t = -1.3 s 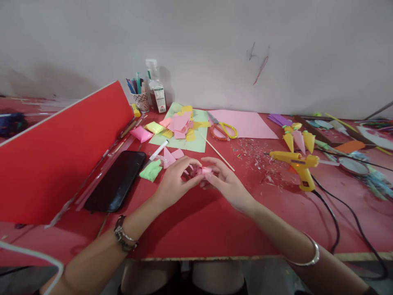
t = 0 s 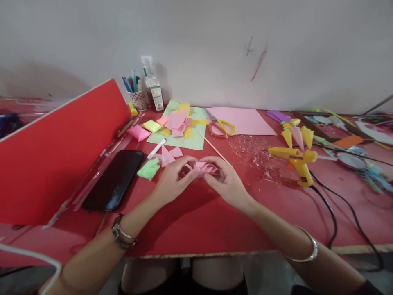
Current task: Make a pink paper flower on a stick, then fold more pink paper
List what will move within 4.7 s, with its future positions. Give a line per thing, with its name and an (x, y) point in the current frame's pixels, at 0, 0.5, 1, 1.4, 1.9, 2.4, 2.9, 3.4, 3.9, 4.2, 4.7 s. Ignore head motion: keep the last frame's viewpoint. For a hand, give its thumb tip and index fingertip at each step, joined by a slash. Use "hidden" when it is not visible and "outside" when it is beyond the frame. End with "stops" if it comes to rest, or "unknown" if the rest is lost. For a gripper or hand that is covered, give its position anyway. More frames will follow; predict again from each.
right hand: (205, 176)/(201, 163) (205, 175)/(199, 163) (204, 176)/(199, 166) (206, 178)/(198, 165) (206, 178)/(199, 165) (199, 182)/(195, 167) (201, 179)/(196, 168) (202, 179)/(199, 162) (201, 179)/(195, 167) (201, 178)/(196, 167) (202, 179)/(196, 175)

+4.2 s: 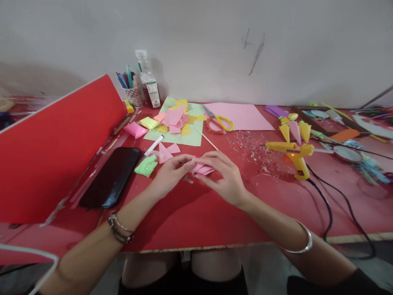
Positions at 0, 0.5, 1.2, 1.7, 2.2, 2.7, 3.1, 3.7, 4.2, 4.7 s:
pink paper flower: (202, 169) (199, 168) (203, 165) (204, 164) (204, 163) (203, 164) (200, 165) (202, 166) (183, 151) (196, 170)
left hand: (198, 162)/(198, 164) (198, 163)/(199, 164) (198, 164)/(199, 158) (199, 165)/(199, 160) (197, 162)/(198, 160) (205, 176)/(201, 154) (203, 175)/(207, 159) (200, 172)/(205, 163) (175, 142)/(179, 152) (193, 160)/(198, 163)
right hand: (198, 174)/(193, 162) (199, 174)/(193, 170) (201, 171)/(197, 161) (201, 168)/(197, 159) (202, 167)/(197, 159) (203, 166)/(199, 157) (205, 160)/(201, 158) (204, 159)/(200, 160) (204, 166)/(200, 153) (193, 185)/(197, 156)

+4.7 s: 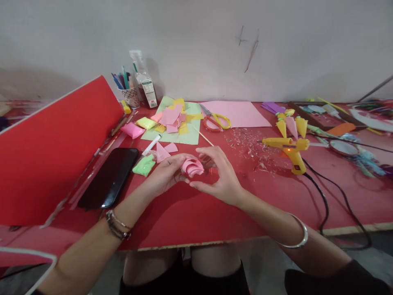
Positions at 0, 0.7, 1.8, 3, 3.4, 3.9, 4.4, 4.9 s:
pink paper flower: (193, 167) (198, 166) (200, 161) (205, 156) (207, 157) (206, 159) (204, 162) (202, 166)
left hand: (189, 158)/(195, 160) (193, 159)/(194, 160) (196, 161)/(194, 155) (187, 167)/(182, 161) (193, 170)/(193, 166) (193, 168)/(193, 165) (193, 168)/(190, 166) (191, 169)/(190, 170)
right hand: (190, 182)/(193, 153) (193, 171)/(190, 163) (197, 165)/(196, 158) (199, 159)/(201, 153) (201, 157)/(202, 153) (200, 162)/(201, 156) (199, 167)/(200, 162) (197, 171)/(197, 167)

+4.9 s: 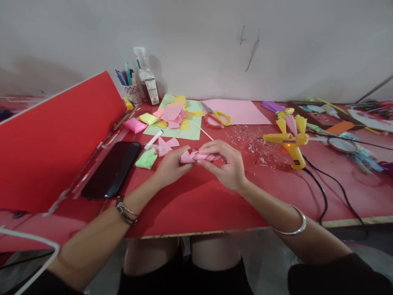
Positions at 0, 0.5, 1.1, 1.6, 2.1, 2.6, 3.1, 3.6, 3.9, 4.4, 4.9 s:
pink paper flower: (204, 157) (203, 158) (204, 158) (201, 155) (198, 158) (188, 159) (199, 162) (199, 155) stops
pink paper cone: (187, 157) (187, 158) (186, 158) (187, 159) (189, 161) (187, 166) (196, 169) hidden hidden hidden (206, 160)
left hand: (193, 161)/(191, 162) (192, 158)/(185, 161) (189, 158)/(184, 160) (192, 162)/(190, 165) (193, 164)/(193, 165) (200, 177)/(185, 178) (200, 182)/(200, 180) (202, 168)/(195, 149) (200, 164)/(196, 152) (199, 163)/(195, 154) (199, 162)/(196, 150)
right hand: (199, 161)/(200, 157) (198, 162)/(199, 159) (198, 159)/(199, 159) (202, 158)/(198, 151) (198, 157)/(195, 154) (189, 177)/(183, 164) (190, 178)/(186, 172) (202, 156)/(201, 154) (193, 168)/(192, 156) stops

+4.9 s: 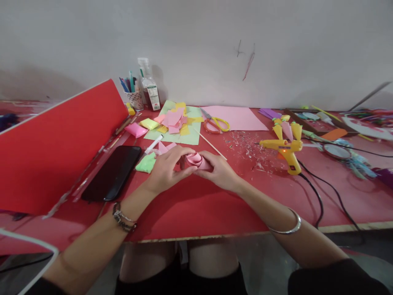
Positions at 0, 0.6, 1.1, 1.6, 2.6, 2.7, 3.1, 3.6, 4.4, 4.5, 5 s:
pink paper flower: (196, 160) (199, 158) (199, 157) (199, 158) (200, 154) (199, 154) (200, 153) (201, 152) (203, 156) (204, 156) (203, 161)
left hand: (197, 166)/(195, 155) (193, 162)/(198, 154) (194, 163)/(199, 158) (188, 161)/(199, 157) (195, 159)/(199, 158) (194, 158)/(199, 158) (194, 160)/(200, 158) (193, 158)/(197, 159) (197, 165)/(198, 166) (198, 166)/(198, 165) (205, 172)/(201, 153)
right hand: (192, 171)/(191, 160) (196, 166)/(194, 157) (200, 163)/(196, 157) (200, 165)/(197, 162) (197, 164)/(196, 154) (197, 163)/(196, 152) (199, 161)/(198, 151) (199, 162)/(199, 151) (197, 165)/(195, 155) (198, 163)/(196, 154) (197, 167)/(193, 156)

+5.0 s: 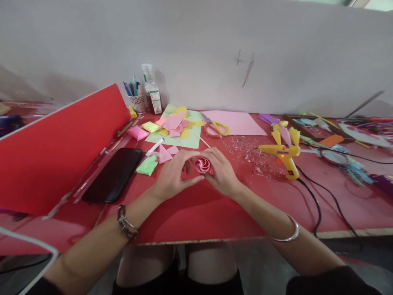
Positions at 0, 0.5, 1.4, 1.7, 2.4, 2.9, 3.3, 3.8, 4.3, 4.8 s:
pink paper flower: (203, 165) (197, 170) (193, 171) (193, 169) (195, 170) (194, 171) (194, 170) (194, 166) (192, 166) (190, 171)
left hand: (205, 175)/(201, 156) (203, 173)/(201, 156) (195, 175)/(189, 172) (195, 174)/(190, 171) (193, 176)/(189, 171) (191, 173)/(185, 169) (191, 174)/(186, 172) (193, 173)/(191, 170) (190, 169)/(196, 164) (195, 174)/(198, 168)
right hand: (197, 170)/(193, 159) (200, 175)/(189, 164) (196, 174)/(193, 168) (197, 171)/(191, 165) (201, 173)/(194, 165) (200, 175)/(194, 170) (198, 174)/(194, 170) (202, 169)/(196, 165) (195, 178)/(188, 163) (191, 177)/(187, 167)

